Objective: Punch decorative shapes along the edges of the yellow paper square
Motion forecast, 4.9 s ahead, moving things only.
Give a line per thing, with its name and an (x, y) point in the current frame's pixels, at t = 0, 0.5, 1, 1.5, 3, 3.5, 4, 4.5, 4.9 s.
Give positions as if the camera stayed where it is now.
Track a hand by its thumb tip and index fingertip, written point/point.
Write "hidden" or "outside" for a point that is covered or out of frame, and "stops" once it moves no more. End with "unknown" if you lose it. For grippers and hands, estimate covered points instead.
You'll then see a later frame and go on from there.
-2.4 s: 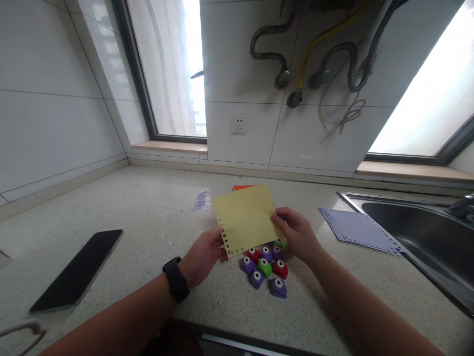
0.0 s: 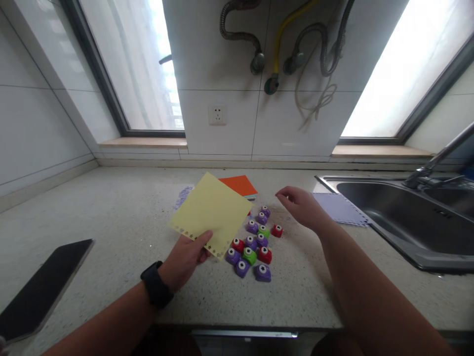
yellow paper square: (212, 213) (209, 213) (206, 214) (196, 224) (206, 216) (208, 211) (213, 207) (211, 212) (210, 210)
red craft punch: (277, 230) (278, 228) (282, 201) (271, 225) (256, 222) (247, 227) (240, 235) (237, 240) (236, 241)
left hand: (215, 231)/(214, 236) (215, 230)/(214, 230) (214, 232)/(212, 229) (211, 230)/(206, 228) (218, 237)/(210, 247) (214, 234)/(205, 265) (221, 233)/(219, 241) (230, 245)/(230, 245) (229, 244)/(230, 243)
right hand: (277, 197)/(275, 199) (278, 230)/(277, 230) (278, 216)/(285, 194) (253, 243)/(269, 217) (246, 237)/(248, 219) (241, 225)/(242, 231) (238, 238)/(234, 239) (236, 239)/(232, 244) (234, 241)/(231, 247)

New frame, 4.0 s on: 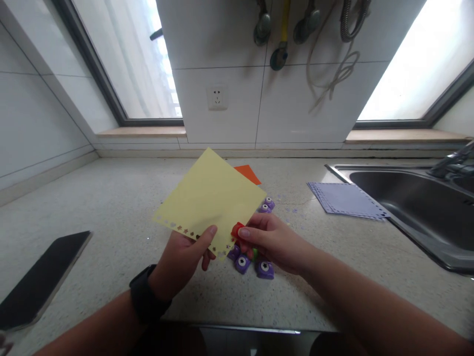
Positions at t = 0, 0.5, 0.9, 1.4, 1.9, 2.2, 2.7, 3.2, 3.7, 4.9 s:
yellow paper square: (210, 199) (207, 205) (207, 203) (205, 200) (203, 200) stops
red craft punch: (238, 231) (236, 236) (235, 238) stops
left hand: (219, 227)/(217, 235) (228, 241)/(229, 241) (227, 240)/(228, 238) (227, 240)/(226, 239) (228, 241)/(227, 241) (229, 242)/(227, 242) (229, 242)/(225, 247) stops
right hand: (237, 234)/(233, 235) (234, 235)/(231, 240) (232, 237)/(230, 243) (232, 237)/(230, 243) (231, 238)/(231, 245) stops

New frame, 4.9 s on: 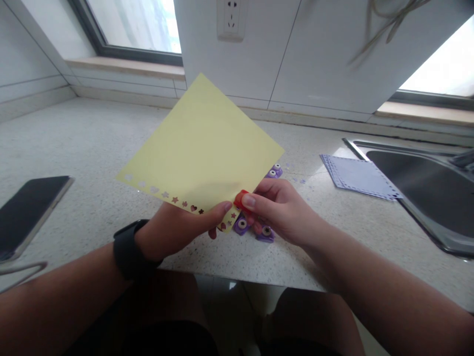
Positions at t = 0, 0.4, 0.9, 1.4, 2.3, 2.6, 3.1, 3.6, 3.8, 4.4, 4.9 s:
yellow paper square: (201, 148) (200, 149) (198, 150) (197, 151) (204, 150) (203, 158) (212, 159) (220, 166) (223, 169) (220, 165) (219, 165)
red craft punch: (242, 201) (242, 201) (241, 202) (248, 194) (281, 175) (287, 172) (284, 178) stops
left hand: (231, 205)/(231, 210) (233, 206)/(231, 212) (232, 207)/(232, 211) (228, 204)/(225, 212) (216, 186)/(218, 188) (206, 181)/(214, 168) (208, 183)/(213, 165) (211, 186)/(218, 172) (209, 184)/(217, 173) (198, 179)/(213, 168) (198, 179)/(216, 171)
right hand: (239, 199)/(238, 208) (239, 200)/(238, 209) (236, 204)/(237, 209) (247, 188)/(247, 199) (285, 156)/(282, 164) (284, 165)/(283, 175) (281, 168)/(282, 179) (277, 166)/(279, 180) (280, 162)/(279, 174) stops

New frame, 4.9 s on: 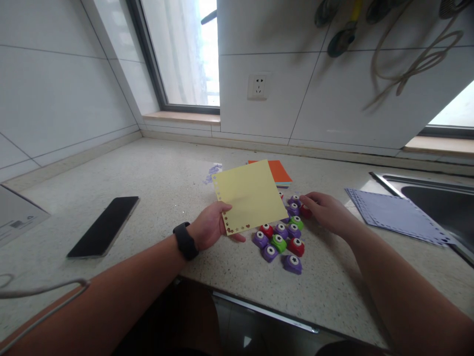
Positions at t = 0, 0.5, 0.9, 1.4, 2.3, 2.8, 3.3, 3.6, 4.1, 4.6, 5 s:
yellow paper square: (249, 196) (243, 192) (238, 190) (236, 189) (237, 183) (239, 185) (250, 190) (256, 210) (256, 224) (254, 217) (247, 215)
green craft punch: (296, 222) (296, 222) (298, 213) (301, 199) (278, 207) (279, 209) (285, 208) (298, 217) (306, 203) (320, 200) (315, 210)
left hand: (232, 207)/(246, 200) (230, 205)/(239, 196) (230, 202)/(237, 193) (232, 203)/(234, 189) (239, 199)/(238, 185) (241, 200)/(240, 186) (230, 192)/(244, 186) (225, 191)/(247, 200) (247, 214)/(252, 211) (237, 209)/(240, 207) (236, 219)/(244, 209)
right hand: (301, 197)/(301, 205) (308, 193)/(306, 198) (294, 219)/(303, 224) (307, 195)/(305, 202) (282, 207)/(281, 196) (282, 210)/(274, 195) (290, 208)/(279, 199) (305, 218)/(291, 212) (316, 201)/(308, 198) (315, 215)/(326, 188) (310, 227)/(323, 194)

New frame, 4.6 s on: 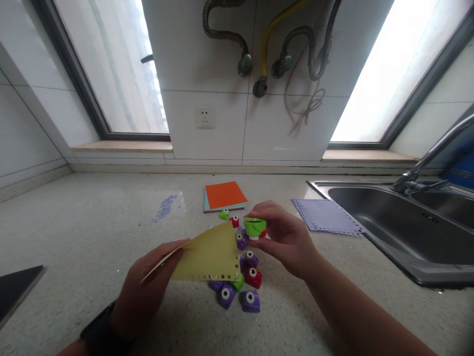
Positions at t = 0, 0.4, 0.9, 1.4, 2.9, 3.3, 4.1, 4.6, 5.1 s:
yellow paper square: (204, 255) (194, 255) (195, 255) (198, 254) (201, 243) stops
green craft punch: (255, 227) (251, 239) (246, 237) (243, 239) (233, 243) stops
left hand: (182, 251)/(188, 246) (181, 265)/(189, 250) (183, 261)/(188, 249) (187, 250)/(186, 246) (193, 256)/(198, 246) stops
right hand: (251, 244)/(254, 217) (248, 260)/(250, 226) (244, 259)/(241, 224) (242, 253)/(238, 231) (232, 242)/(233, 245) (232, 242)/(233, 246) stops

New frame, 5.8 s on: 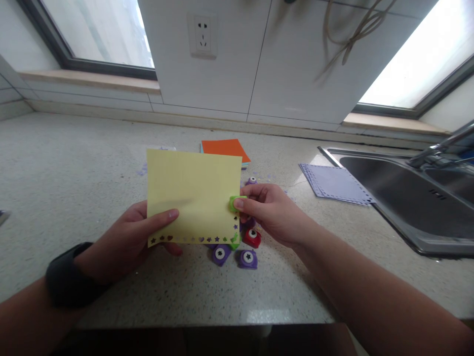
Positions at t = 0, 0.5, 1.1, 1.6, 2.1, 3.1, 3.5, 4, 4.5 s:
yellow paper square: (194, 197) (193, 197) (193, 196) (189, 194) (186, 190) (187, 191) (187, 192) (187, 192) (174, 179)
green craft punch: (234, 204) (235, 204) (240, 192) (260, 175) (261, 197) (265, 215) stops
left hand: (185, 216)/(190, 203) (185, 217)/(190, 202) (182, 214)/(189, 200) (181, 211)/(187, 200) (176, 208)/(181, 197) (179, 208)/(183, 198) (180, 209)/(183, 199) (179, 209)/(183, 199) (171, 201)/(172, 186)
right hand: (231, 202)/(233, 209) (231, 202)/(232, 208) (239, 189)/(237, 196) (257, 171)/(257, 174) (257, 194)/(260, 200) (261, 211)/(276, 216) (260, 207)/(273, 213) (265, 179)/(269, 187) (256, 191)/(257, 195)

